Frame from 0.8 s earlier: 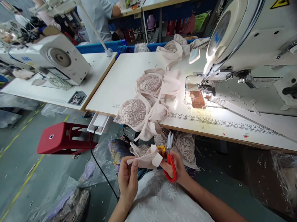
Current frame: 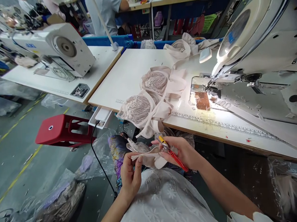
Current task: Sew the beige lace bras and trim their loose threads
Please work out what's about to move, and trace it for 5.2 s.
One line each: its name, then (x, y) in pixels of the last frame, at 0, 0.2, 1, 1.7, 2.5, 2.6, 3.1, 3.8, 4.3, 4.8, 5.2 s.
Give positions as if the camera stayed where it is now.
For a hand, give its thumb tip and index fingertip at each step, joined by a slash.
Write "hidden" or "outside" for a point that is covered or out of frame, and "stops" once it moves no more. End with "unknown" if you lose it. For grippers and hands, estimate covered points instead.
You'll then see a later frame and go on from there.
scissors with red and yellow handles: hidden hidden (166, 144) (157, 147) (162, 143) (162, 143) (163, 143) (163, 143) (165, 145) (171, 143) (156, 139)
beige lace bra: (148, 155) (148, 158) (146, 154) (151, 155) (154, 154) (154, 154) (154, 153) (155, 157) (157, 157) (160, 152) (155, 157)
left hand: (140, 157)/(140, 156) (137, 154)/(137, 155) (134, 150)/(136, 152) (147, 148)/(151, 153) (146, 143)/(145, 146) (145, 143)/(145, 146) (144, 142)/(142, 148) (143, 145)/(141, 149) (145, 147)/(140, 152) (146, 142)/(143, 148) (143, 148)/(143, 150)

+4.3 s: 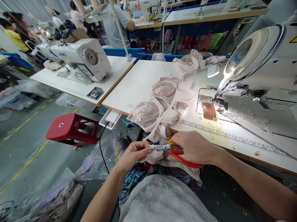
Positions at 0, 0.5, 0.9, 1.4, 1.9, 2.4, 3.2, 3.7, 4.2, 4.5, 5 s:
scissors with red and yellow handles: (172, 150) (178, 148) (164, 143) (163, 149) (158, 164) (166, 176) (158, 177) (184, 181) (215, 192) (222, 182) (166, 108)
beige lace bra: (165, 159) (169, 152) (154, 159) (135, 158) (144, 179) (165, 210) (136, 220) (171, 200) (185, 167) (181, 164) (181, 164)
beige lace bra: (159, 105) (159, 105) (159, 105) (159, 105) (159, 105) (159, 105) (159, 105) (159, 105) (159, 105) (159, 105) (150, 116)
left hand: (154, 149)/(148, 154) (156, 144)/(150, 151) (153, 149)/(151, 152) (140, 149)/(139, 155) (149, 179)/(146, 185) outside/(146, 221) (98, 214)/(110, 214) (160, 173)/(166, 172) (156, 171)/(167, 164) (148, 146)/(144, 141) (132, 142)/(136, 142)
right hand: (168, 156)/(177, 150) (169, 149)/(172, 148) (153, 151)/(156, 149) (151, 154)/(149, 150) (151, 169)/(152, 164) (161, 182)/(160, 178) (151, 178)/(151, 176) (175, 174)/(174, 170) (217, 191)/(215, 184) (210, 176)/(209, 169) (167, 111)/(167, 108)

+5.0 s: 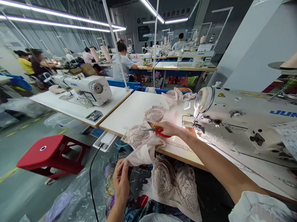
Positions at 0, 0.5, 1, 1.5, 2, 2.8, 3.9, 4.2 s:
scissors with red and yellow handles: (157, 131) (144, 147) (138, 154) (158, 186) (157, 174) (157, 172) (164, 178) (159, 178)
beige lace bra: (144, 137) (126, 185) (144, 170) (140, 186) (143, 184) (147, 183) (148, 179) (146, 178)
left hand: (128, 161)/(131, 163) (108, 159)/(109, 157) (139, 158)/(142, 162) (139, 171)/(137, 178) (140, 173)/(140, 180) (142, 174)/(146, 179) (138, 180)/(141, 180) (137, 176)/(138, 173)
right hand: (158, 133)/(158, 131) (144, 149)/(147, 150) (139, 155)/(138, 152) (152, 193)/(161, 194) (149, 174)/(154, 176) (148, 177)/(150, 175) (155, 176)/(160, 178) (158, 174)/(160, 178)

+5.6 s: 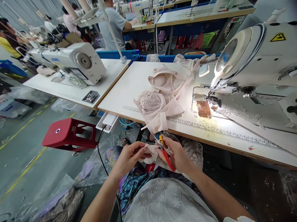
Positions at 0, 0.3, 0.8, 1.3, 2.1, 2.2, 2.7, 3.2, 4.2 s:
scissors with red and yellow handles: (164, 150) (161, 149) (161, 149) (163, 151) (168, 151) (168, 150) (167, 152) (170, 154) (171, 154)
beige lace bra: (153, 155) (154, 154) (153, 154) (156, 157) (162, 161) (162, 161) (162, 162) (164, 162) (165, 163)
left hand: (148, 147)/(150, 150) (147, 146)/(149, 149) (148, 145)/(149, 150) (149, 146)/(147, 151) (147, 148)/(144, 153) (148, 148)/(144, 154) (148, 150)/(143, 155) (149, 150)/(144, 156) (152, 152)/(145, 157)
right hand: (157, 150)/(162, 151) (159, 149)/(166, 150) (156, 150)/(163, 151) (158, 151)/(166, 152) (164, 160)/(173, 152) (164, 160)/(172, 150) (166, 153)/(173, 151) (165, 158)/(175, 157) (172, 154)/(176, 155)

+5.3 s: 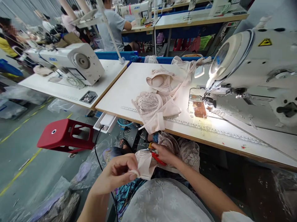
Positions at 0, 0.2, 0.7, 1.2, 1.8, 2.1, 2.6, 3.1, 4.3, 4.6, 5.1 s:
scissors with red and yellow handles: (155, 155) (153, 159) (192, 168) (205, 198) (164, 100) (158, 120) (128, 140) (136, 143) (150, 167) (151, 161) (152, 163)
beige lace bra: (145, 164) (142, 175) (155, 162) (176, 157) stops
beige lace bra: (157, 99) (157, 99) (157, 99) (157, 99) (151, 106) (120, 152) (135, 160) (145, 162) (136, 173) (138, 172) (138, 172)
left hand: (134, 175)/(131, 182) (136, 168)/(135, 163) (130, 163)/(141, 158) (148, 157)/(149, 147) (136, 133)/(135, 137) (80, 148)/(78, 147) (127, 145)/(129, 146) (135, 151)/(138, 152) (135, 161)/(138, 168) (138, 163)/(140, 164) (141, 165)/(141, 170)
right hand: (154, 152)/(153, 153) (149, 159)/(152, 157) (190, 165)/(184, 160) (203, 190)/(199, 182) (164, 101)/(165, 101) (151, 124)/(152, 123) (125, 145)/(130, 143) (133, 147)/(136, 145) (142, 165)/(144, 165) stops

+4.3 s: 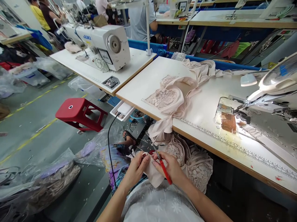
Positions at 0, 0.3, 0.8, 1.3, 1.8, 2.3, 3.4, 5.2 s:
scissors with red and yellow handles: (162, 165) (164, 160) (164, 162) (163, 162) (164, 161) (174, 162) (175, 159) hidden
beige lace bra: (151, 168) (153, 167) (153, 168) (154, 164) (155, 165) (159, 163) (160, 155) (165, 150)
left hand: (150, 156)/(149, 163) (152, 158)/(152, 159) (152, 160)/(151, 166) (154, 160)/(151, 167) (154, 160)/(152, 165) (149, 159)/(151, 162) (146, 155)/(147, 156) (159, 147)/(156, 151)
right hand: (154, 162)/(156, 162) (153, 160)/(157, 160) (152, 161)/(156, 162) (153, 161)/(154, 162) (153, 160)/(155, 162) (163, 166)/(163, 164) (164, 156)/(168, 156) unknown

